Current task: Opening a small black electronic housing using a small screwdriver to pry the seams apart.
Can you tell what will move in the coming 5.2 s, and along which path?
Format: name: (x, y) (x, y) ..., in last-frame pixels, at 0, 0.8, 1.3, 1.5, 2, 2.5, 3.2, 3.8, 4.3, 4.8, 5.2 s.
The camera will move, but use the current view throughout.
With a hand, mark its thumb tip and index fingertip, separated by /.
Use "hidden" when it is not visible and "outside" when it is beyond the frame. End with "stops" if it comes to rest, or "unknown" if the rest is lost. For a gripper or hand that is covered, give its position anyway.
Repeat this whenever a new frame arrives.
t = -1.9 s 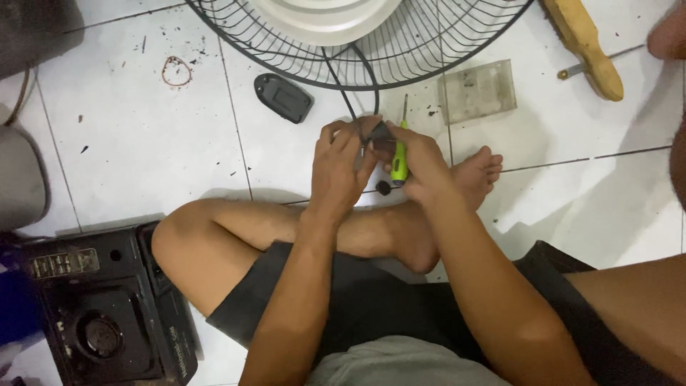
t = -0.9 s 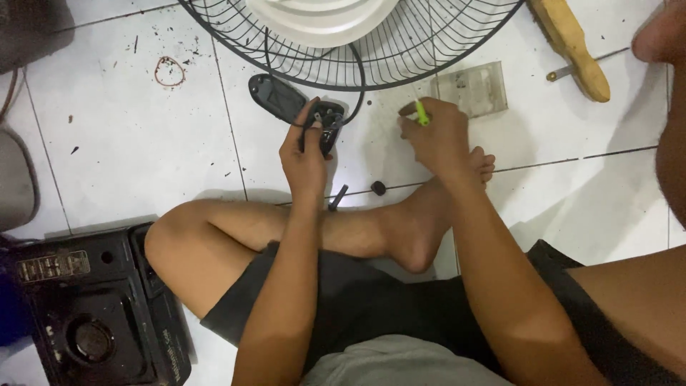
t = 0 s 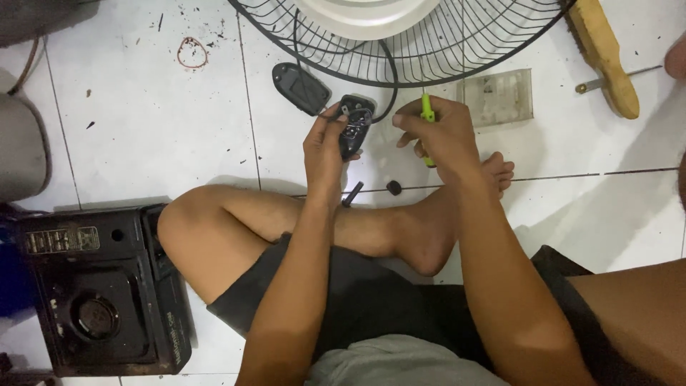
black electronic switch housing with cord: (355, 124) (363, 129) (363, 131) (364, 133) (364, 135) (362, 138) (362, 141) (362, 145) (358, 138) (359, 132) (367, 134)
small green screwdriver: (428, 120) (412, 120) (408, 126) (409, 124) (404, 129) (402, 133) (399, 132) (401, 124) stops
left hand: (344, 118)/(344, 104) (350, 128)/(354, 110) (348, 116)/(351, 111) (346, 117)/(346, 115) (348, 112)/(353, 111) (354, 120)/(347, 121) (357, 128)/(350, 123) (362, 131)/(354, 126) (372, 152)/(345, 127) (370, 141)/(368, 119) (359, 126)/(369, 117)
right hand: (401, 121)/(402, 115) (381, 118)/(382, 111) (376, 122)/(379, 114) (378, 119)/(382, 113) (375, 119)/(377, 114) stops

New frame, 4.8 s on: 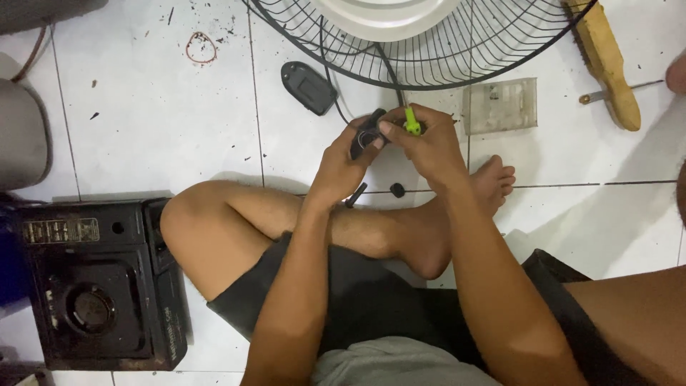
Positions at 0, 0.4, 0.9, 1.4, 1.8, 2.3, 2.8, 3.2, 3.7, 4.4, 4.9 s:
left hand: (378, 142)/(376, 120) (368, 127)/(377, 118) (373, 132)/(378, 114) (375, 133)/(361, 124) (374, 128)/(362, 124) (375, 131)/(366, 123) stops

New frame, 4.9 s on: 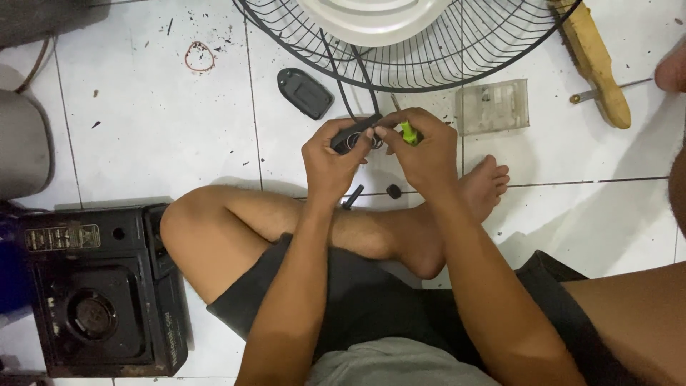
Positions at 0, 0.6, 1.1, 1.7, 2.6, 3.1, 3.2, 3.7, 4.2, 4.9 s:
black electronic switch housing with cord: (355, 133) (357, 135) (348, 126) (346, 126) (348, 126) (343, 123) (342, 124) (344, 128) (347, 127) (350, 131)
small green screwdriver: (407, 131) (411, 151) (407, 140) (403, 141) (402, 141) (402, 139) (403, 138) (402, 144) (405, 141) (408, 142)
left hand: (371, 133)/(363, 128) (374, 134)/(364, 125) (361, 125)/(349, 117) (360, 124)/(346, 116) (362, 125)/(351, 117) (359, 121)/(346, 119) (360, 123)/(346, 119) (358, 126)/(346, 121) (362, 127)/(350, 122) (365, 130)/(355, 126)
right hand: (380, 129)/(384, 124) (382, 132)/(390, 133) (399, 139)/(393, 137) (397, 145)/(389, 138) (406, 144)/(392, 136) (402, 147)/(394, 131) (406, 147)/(395, 131) (403, 163)/(410, 143) (402, 149)/(413, 143) (405, 147)/(420, 146)

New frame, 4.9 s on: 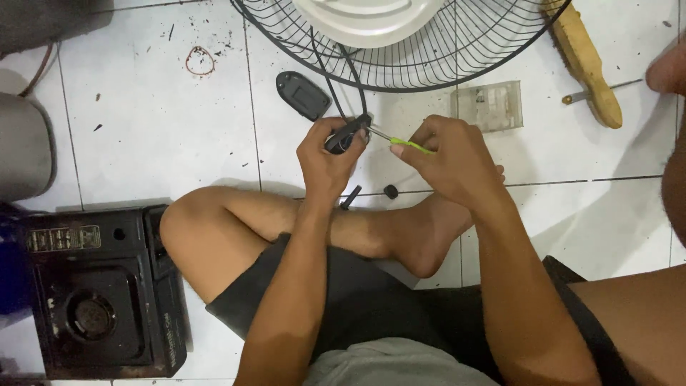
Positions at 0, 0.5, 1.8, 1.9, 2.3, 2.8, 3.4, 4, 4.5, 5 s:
left hand: (362, 132)/(352, 128) (360, 130)/(350, 124) (364, 131)/(352, 128) (363, 133)/(351, 128) (361, 128)/(350, 125) (359, 128)/(349, 124) (361, 129)/(352, 127) (336, 113)/(349, 124) (340, 116)/(347, 124) (362, 127)/(353, 123)
right hand: (401, 148)/(416, 147) (404, 147)/(416, 151) (409, 134)/(414, 164) (396, 146)/(414, 147) (397, 145)/(415, 148) (402, 152)/(415, 142) (414, 134)/(416, 167) (407, 131)/(410, 153) stops

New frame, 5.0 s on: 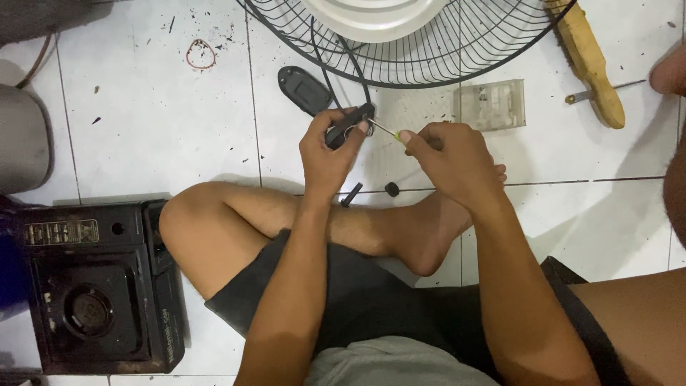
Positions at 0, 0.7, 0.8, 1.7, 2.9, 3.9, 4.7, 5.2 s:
right hand: (407, 131)/(414, 146) (407, 138)/(412, 157) (400, 149)/(418, 142) (393, 155)/(410, 140) (391, 145)/(381, 134) (396, 151)/(397, 137) (399, 136)/(406, 158) (398, 138)/(406, 160)

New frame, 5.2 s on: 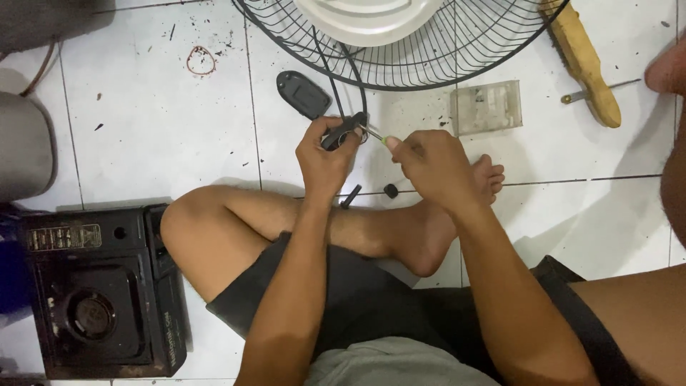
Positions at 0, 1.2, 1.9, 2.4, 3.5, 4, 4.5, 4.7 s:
black electronic switch housing with cord: (343, 131) (355, 143) (350, 140) (346, 138) (336, 143) (344, 163) (334, 161) (336, 148)
small green screwdriver: (386, 140) (398, 133) (393, 131) (393, 136) hidden (406, 132) (406, 132) hidden
black plastic housing cover: (303, 94) (303, 94) (303, 94) (303, 94) (303, 94) (287, 89) (267, 103) (326, 113)
left hand: (357, 134)/(347, 128) (340, 115)/(348, 128) (334, 114)/(348, 128) (325, 113)/(340, 129) (318, 119)/(332, 132) (321, 141)/(338, 141) (311, 128)/(327, 131) (310, 121)/(331, 123)
right hand: (394, 139)/(403, 161) (383, 126)/(379, 118) (374, 132)/(371, 124) (373, 143)/(376, 137) (323, 121)/(329, 115) (297, 117)/(305, 105) (287, 121)/(286, 110) (353, 113)/(344, 105)

